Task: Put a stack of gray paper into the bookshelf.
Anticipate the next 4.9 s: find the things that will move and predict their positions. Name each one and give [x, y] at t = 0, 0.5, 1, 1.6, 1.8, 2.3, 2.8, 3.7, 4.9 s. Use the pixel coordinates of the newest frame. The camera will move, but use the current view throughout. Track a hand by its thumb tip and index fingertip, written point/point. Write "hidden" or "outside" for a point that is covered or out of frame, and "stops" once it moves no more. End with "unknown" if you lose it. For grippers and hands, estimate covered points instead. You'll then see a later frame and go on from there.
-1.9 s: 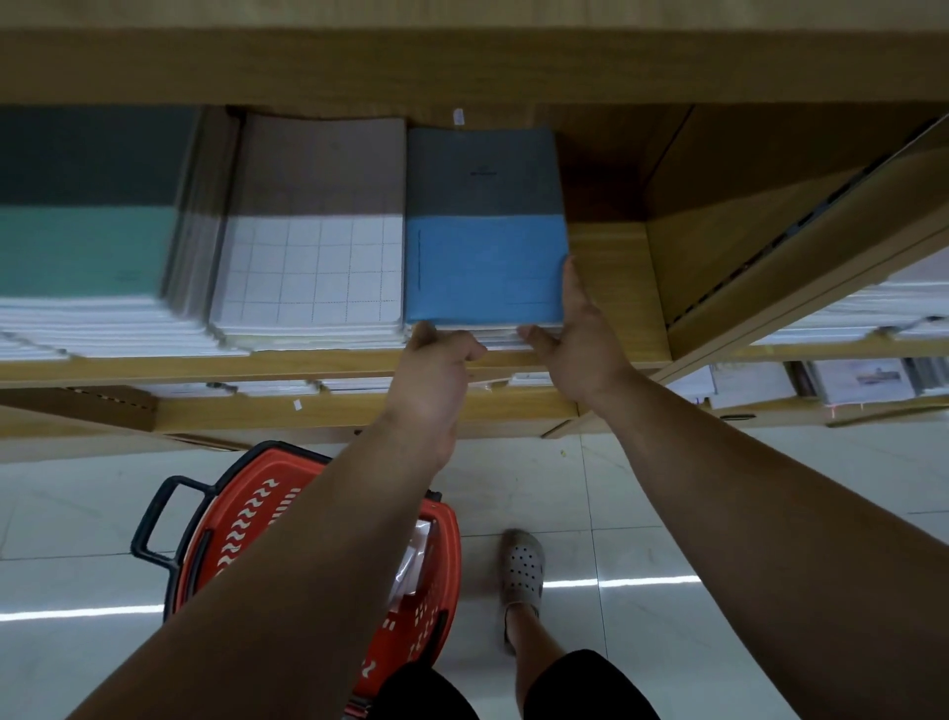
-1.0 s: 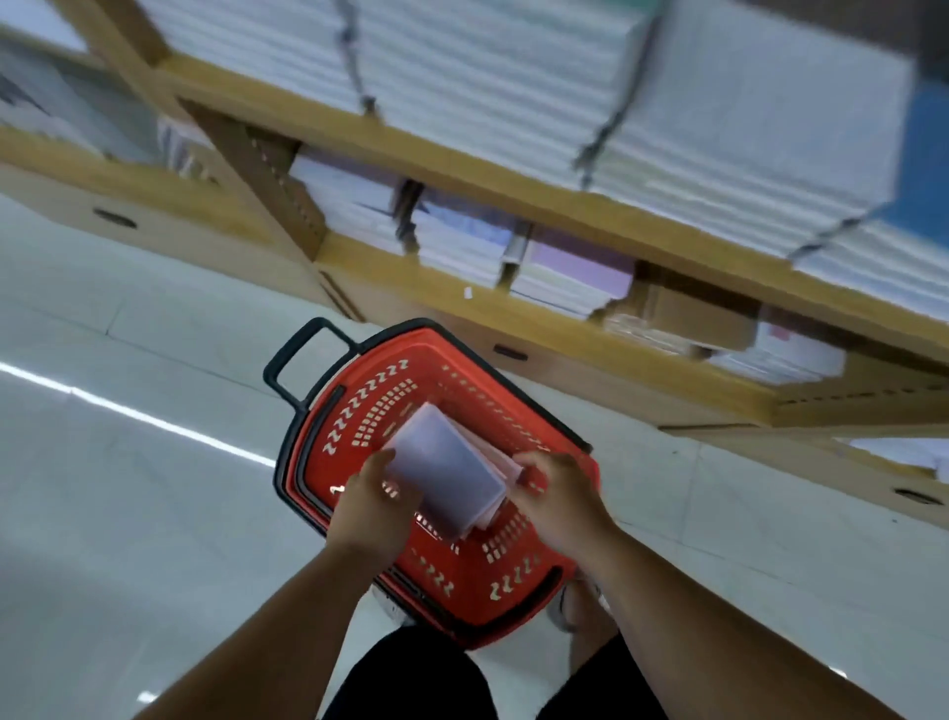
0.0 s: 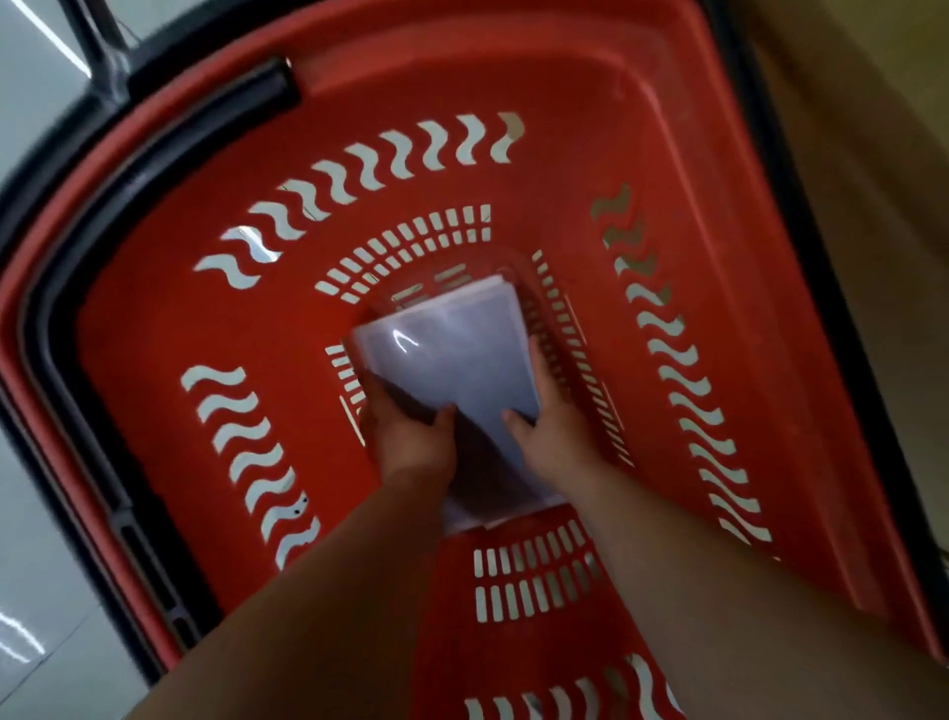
stack of gray notebooks: [461, 401] [483, 400] [486, 402] [480, 415] [477, 434] [513, 603] hidden hidden hidden
left hand: [449, 400]/[370, 361] [457, 400]/[406, 381] [472, 407]/[381, 345] [446, 397]/[378, 322] [428, 418]/[359, 325] unknown
right hand: [502, 407]/[540, 328] [525, 396]/[573, 329] [501, 409]/[569, 335] [499, 409]/[561, 335] [500, 442]/[576, 345] unknown

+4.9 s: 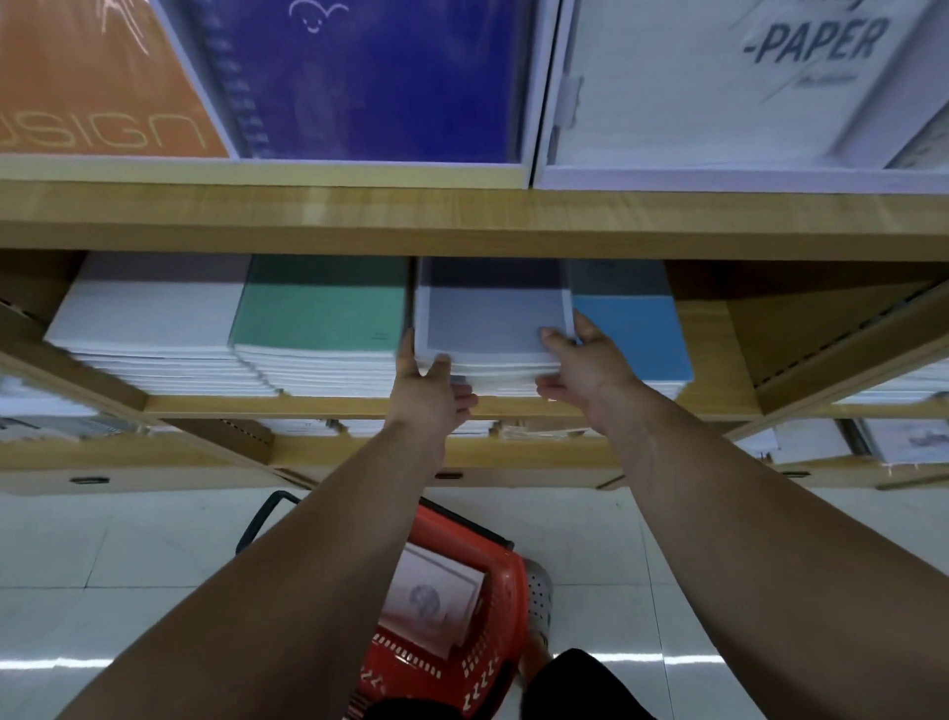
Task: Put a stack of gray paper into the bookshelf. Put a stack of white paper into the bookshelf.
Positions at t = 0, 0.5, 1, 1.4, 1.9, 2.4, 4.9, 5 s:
left hand: [442, 361]/[427, 341] [463, 372]/[411, 347] [479, 369]/[427, 354] [444, 398]/[409, 354] [425, 380]/[400, 318] [400, 404]/[373, 338] [410, 606]/[380, 611] [407, 604]/[380, 607]
right hand: [542, 329]/[550, 309] [538, 370]/[548, 341] [544, 365]/[545, 342] [536, 360]/[569, 316] [528, 352]/[557, 304] [522, 365]/[574, 315] [431, 578]/[432, 539] [430, 579]/[434, 539]

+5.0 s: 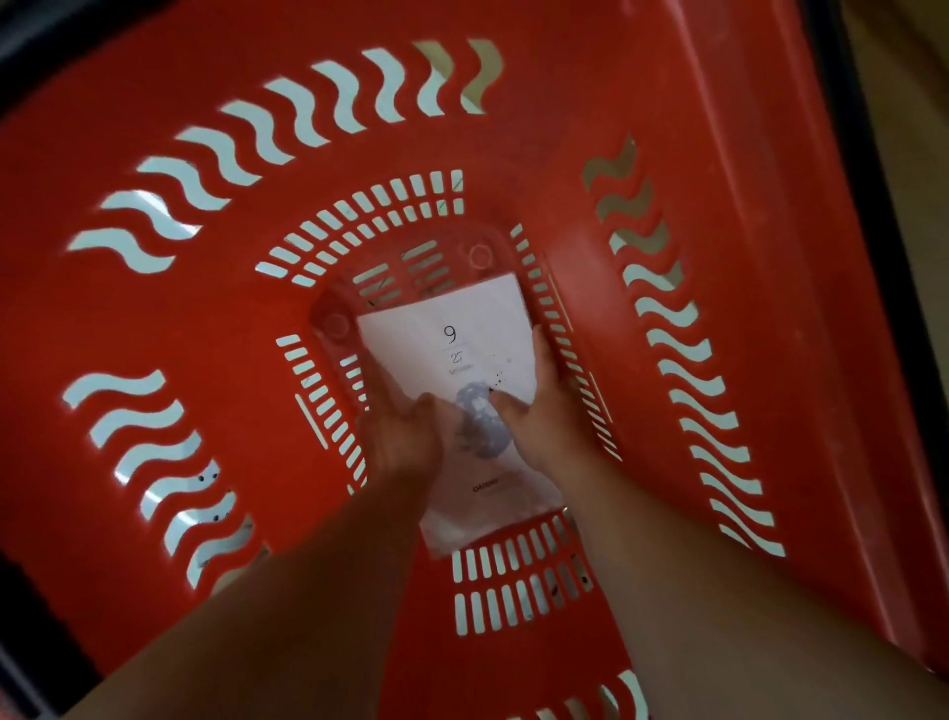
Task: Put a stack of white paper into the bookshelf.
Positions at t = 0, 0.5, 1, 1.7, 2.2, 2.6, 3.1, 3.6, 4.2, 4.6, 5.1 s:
stack of white notebooks with moon print: [472, 411] [476, 488] hidden hidden hidden hidden hidden hidden hidden hidden hidden
left hand: [420, 396]/[365, 360] [369, 381]/[336, 283] unknown
right hand: [491, 387]/[546, 321] [509, 427]/[577, 331] unknown

